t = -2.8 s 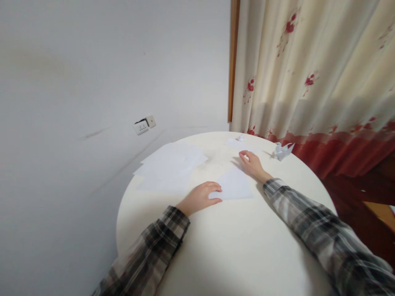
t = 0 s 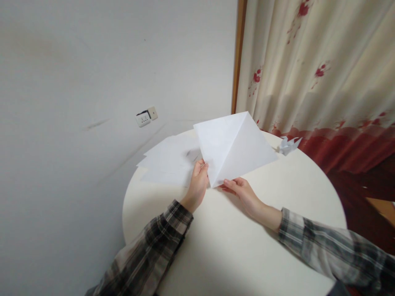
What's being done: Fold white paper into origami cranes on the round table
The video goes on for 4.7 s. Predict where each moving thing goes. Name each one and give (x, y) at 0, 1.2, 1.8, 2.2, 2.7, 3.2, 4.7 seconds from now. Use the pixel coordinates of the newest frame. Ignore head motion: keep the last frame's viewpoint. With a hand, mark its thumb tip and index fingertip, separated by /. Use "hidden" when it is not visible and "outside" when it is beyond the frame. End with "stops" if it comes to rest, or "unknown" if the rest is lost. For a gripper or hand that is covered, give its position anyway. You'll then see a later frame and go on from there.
white square origami paper: (233, 148) (210, 148) (212, 143) (215, 149) (213, 148) (207, 146) (225, 142)
left hand: (209, 163)/(208, 161) (223, 177)/(220, 171) (223, 177)/(219, 173) (228, 181)/(223, 174) (226, 180)/(223, 174) (221, 177)/(219, 175) (225, 180)/(225, 174)
right hand: (225, 180)/(223, 181) (224, 185)/(223, 187) (224, 184)/(224, 188) (225, 184)/(228, 189) (226, 185)/(227, 189) (232, 174)/(235, 180) (232, 178)/(235, 183)

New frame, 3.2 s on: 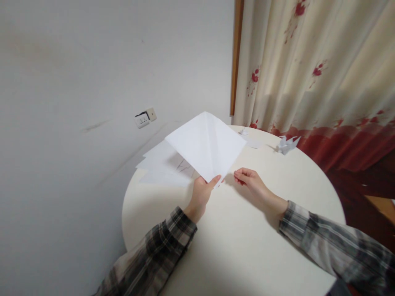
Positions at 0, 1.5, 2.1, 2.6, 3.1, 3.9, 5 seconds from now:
white square origami paper: (207, 146) (226, 141) (227, 144) (228, 147) (229, 152) (231, 151) (233, 149)
left hand: (222, 176)/(221, 174) (227, 179)/(226, 173) (228, 179)/(226, 174) (226, 178)/(226, 176) (224, 179)/(226, 178) (223, 177)/(226, 177) (227, 182)/(228, 181)
right hand: (234, 173)/(237, 179) (233, 177)/(236, 182) (231, 179)/(233, 183) (229, 180)/(232, 186) (237, 171)/(241, 171) (238, 169)/(240, 168) (236, 170)/(239, 171)

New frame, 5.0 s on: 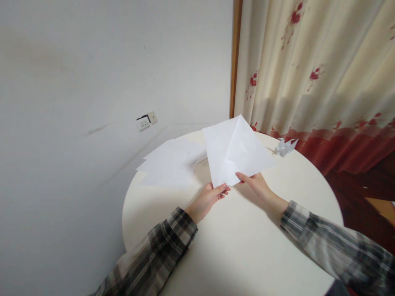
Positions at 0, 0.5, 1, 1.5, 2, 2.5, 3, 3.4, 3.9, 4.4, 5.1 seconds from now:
white square origami paper: (233, 153) (234, 154) (237, 160) (220, 165) (228, 183) (229, 182) (230, 179) (219, 168) (231, 179) (225, 190) (235, 196)
right hand: (237, 173)/(239, 174) (236, 174)/(238, 174) (237, 177)/(239, 176) (239, 177)/(238, 175) (249, 177)/(245, 175) (247, 177)/(244, 174) (248, 174)/(246, 172) (240, 179)/(237, 170) (249, 177)/(246, 165) (244, 183)/(241, 175) (245, 183)/(240, 181)

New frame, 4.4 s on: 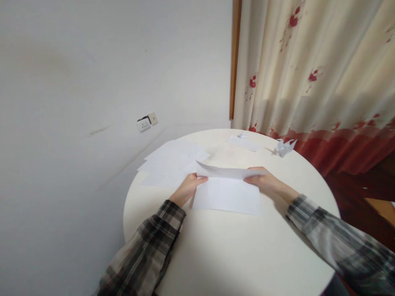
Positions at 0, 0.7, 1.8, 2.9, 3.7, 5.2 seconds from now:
white square origami paper: (226, 188) (236, 195) (233, 190) (233, 186) (232, 200) (232, 196)
left hand: (210, 180)/(212, 176) (229, 199)/(232, 185) (228, 184)/(225, 187) (224, 176)/(228, 176) (228, 190)/(228, 182) (224, 177)/(225, 183)
right hand: (246, 181)/(242, 174) (247, 182)/(241, 180) (244, 169)/(249, 157) (243, 177)/(235, 177) (235, 182)/(242, 183) (235, 182)/(238, 179)

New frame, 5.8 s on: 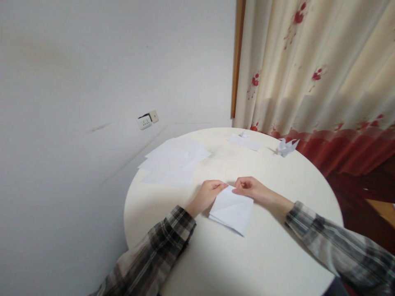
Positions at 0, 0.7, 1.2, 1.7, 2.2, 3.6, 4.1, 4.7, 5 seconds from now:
white square origami paper: (232, 210) (233, 195) (231, 194) (231, 194) (230, 193) (233, 194) stops
left hand: (228, 185)/(227, 192) (227, 189)/(224, 187) (224, 182)/(222, 176) (225, 181)/(223, 176) (223, 180)/(221, 173) (223, 179)/(222, 176) (222, 182)/(224, 183) (225, 185)/(232, 189) (228, 186)/(233, 190)
right hand: (234, 191)/(238, 191) (237, 182)/(240, 181) (238, 179)/(240, 179) (238, 179)/(240, 178) (238, 178)/(238, 177) (239, 176)/(239, 176) (239, 182)/(239, 184) (240, 182)/(236, 179) (239, 185)/(229, 184)

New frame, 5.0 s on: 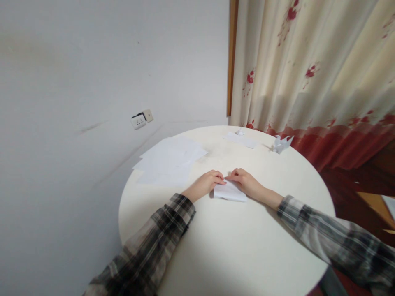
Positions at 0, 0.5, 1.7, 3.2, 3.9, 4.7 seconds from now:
white square origami paper: (230, 192) (227, 190) (225, 187) (224, 190) (223, 187) (216, 178)
left hand: (222, 183)/(228, 187) (216, 186)/(214, 177) (225, 201)/(240, 197) (230, 245)/(235, 209) (208, 213)/(217, 201) (213, 203)/(220, 195)
right hand: (233, 181)/(224, 180) (231, 181)/(224, 182) (230, 184)/(225, 182) (230, 181)/(225, 180) (231, 181)/(224, 179) (235, 197)/(221, 196)

